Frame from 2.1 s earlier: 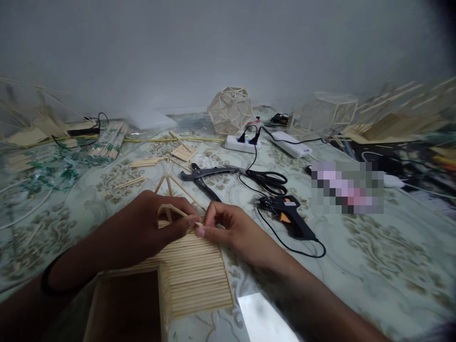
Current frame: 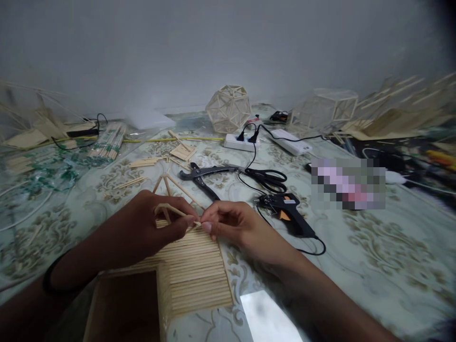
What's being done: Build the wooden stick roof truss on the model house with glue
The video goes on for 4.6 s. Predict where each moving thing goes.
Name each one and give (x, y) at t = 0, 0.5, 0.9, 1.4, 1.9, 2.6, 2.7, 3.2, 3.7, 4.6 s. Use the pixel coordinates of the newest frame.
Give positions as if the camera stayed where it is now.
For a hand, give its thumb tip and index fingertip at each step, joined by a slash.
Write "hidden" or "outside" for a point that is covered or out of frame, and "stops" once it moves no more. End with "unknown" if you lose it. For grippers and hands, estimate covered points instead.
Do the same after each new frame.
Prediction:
right hand: (197, 227)/(202, 229) (210, 212)/(217, 219) (219, 200)/(219, 212) (195, 227)/(194, 223) (191, 227)/(190, 223) (190, 224)/(193, 225) (190, 224)/(193, 225) (188, 224)/(193, 228) (192, 224)/(193, 225) (197, 222)/(195, 227)

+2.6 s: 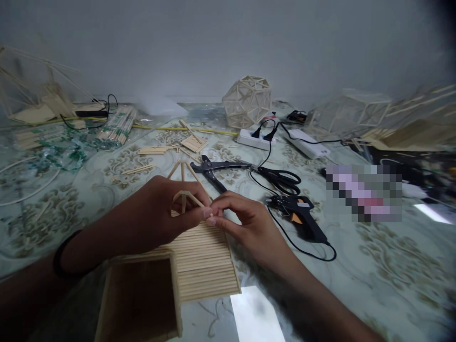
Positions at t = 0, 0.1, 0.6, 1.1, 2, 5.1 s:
triangular wooden stick roof truss: (184, 202) (184, 203) (184, 202) (183, 201) (183, 201) (205, 210)
left hand: (210, 212)/(207, 221) (212, 212)/(207, 220) (214, 212)/(208, 221) (210, 212)/(206, 218) (210, 212)/(207, 221) (166, 231)/(184, 228)
right hand: (204, 216)/(206, 217) (204, 216)/(206, 218) (204, 215)/(207, 220) (207, 216)/(207, 217) (210, 214)/(209, 219) (217, 248)/(185, 234)

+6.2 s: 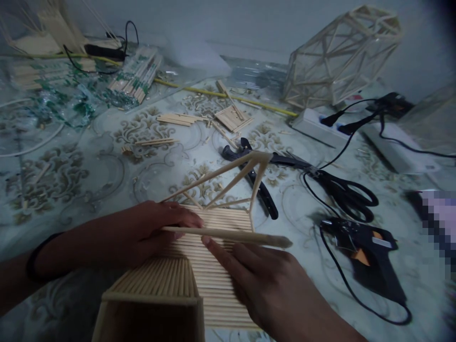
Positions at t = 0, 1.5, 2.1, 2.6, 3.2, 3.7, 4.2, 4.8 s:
triangular wooden stick roof truss: (235, 236) (245, 232) (252, 238) (238, 231) (231, 235) (225, 236) (217, 221) (208, 224)
left hand: (180, 241)/(201, 230) (178, 234)/(200, 228) (174, 239)/(199, 229) (176, 235)/(198, 226) (174, 236)/(196, 224) (172, 236)/(195, 227) unknown
right hand: (244, 268)/(205, 243) (233, 269)/(197, 242) (230, 264)/(204, 244) (228, 266)/(199, 243) (230, 264)/(204, 243) (229, 262)/(201, 239) (229, 264)/(209, 251) (350, 257)/(336, 281)

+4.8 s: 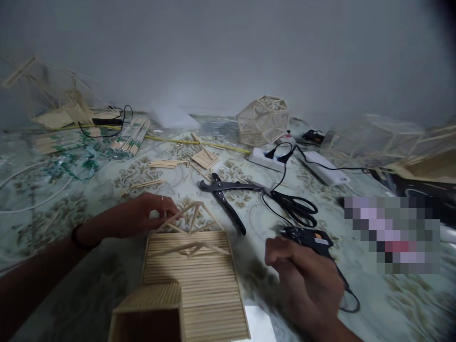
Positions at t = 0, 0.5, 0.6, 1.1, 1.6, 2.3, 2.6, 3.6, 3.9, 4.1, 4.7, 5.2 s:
left hand: (175, 222)/(180, 223) (194, 236)/(191, 237) (189, 233)/(188, 235) (160, 247)/(164, 241) (164, 253)/(159, 256) (169, 250)/(158, 259) (168, 250)/(160, 258) (168, 250)/(161, 262) (168, 250)/(161, 262) (168, 251)/(163, 263) (195, 248)/(200, 249) (199, 240)/(203, 258)
right hand: (275, 252)/(267, 268) (231, 235)/(224, 234) (231, 235)/(224, 234) (240, 240)/(226, 240) (218, 258)/(219, 261) (221, 248)/(220, 254) (222, 248)/(218, 254) (218, 248)/(218, 258) (219, 248)/(218, 257) (217, 249)/(218, 258) (216, 250)/(212, 252) (215, 250)/(211, 254)

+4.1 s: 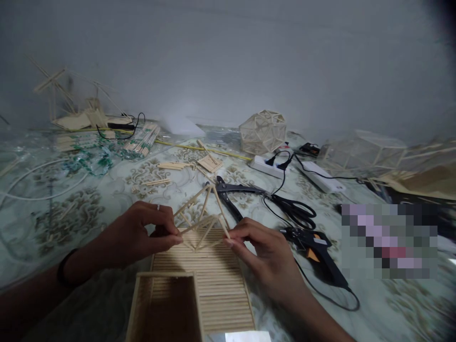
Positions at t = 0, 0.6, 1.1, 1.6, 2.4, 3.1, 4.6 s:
left hand: (181, 236)/(175, 247) (211, 221)/(216, 222) (214, 216)/(218, 230) (208, 190)/(216, 191) (206, 191)/(217, 190) (165, 157)/(168, 154) (217, 171)/(207, 154)
right hand: (225, 236)/(226, 245) (224, 237)/(220, 240) (223, 237)/(219, 242) (227, 236)/(219, 239) (226, 199)/(223, 210) (258, 173)/(255, 182) (193, 232)/(199, 139)

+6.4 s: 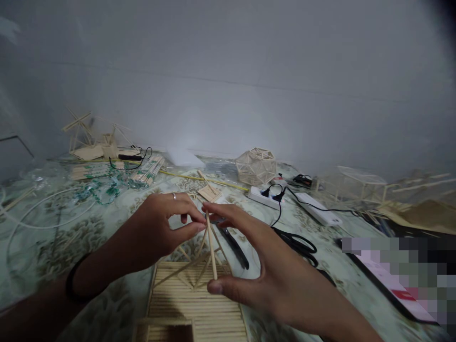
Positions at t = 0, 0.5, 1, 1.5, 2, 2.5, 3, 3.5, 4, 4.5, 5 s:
single wooden stick: (212, 246) (212, 247) (213, 248) (212, 247) (215, 246) (225, 248) (285, 259) (282, 262) (286, 265) (286, 263) (284, 259)
left hand: (203, 222)/(207, 229) (203, 223)/(206, 228) (204, 224)/(216, 228) (204, 226)/(213, 232) (204, 225)/(215, 231) (200, 221)/(214, 230) (197, 237)/(232, 238) (197, 254)/(227, 259) (196, 256)/(229, 259) (195, 255)/(230, 257) (198, 260)/(234, 256)
right hand: (203, 284)/(203, 205) (204, 282)/(200, 209) (203, 280)/(200, 208) (202, 280)/(199, 212) (199, 282)/(201, 209) (202, 245)/(200, 217) (252, 217)/(231, 211) (230, 232)/(217, 240) (235, 233)/(218, 240) (232, 233)/(217, 237) (231, 231)/(217, 235)

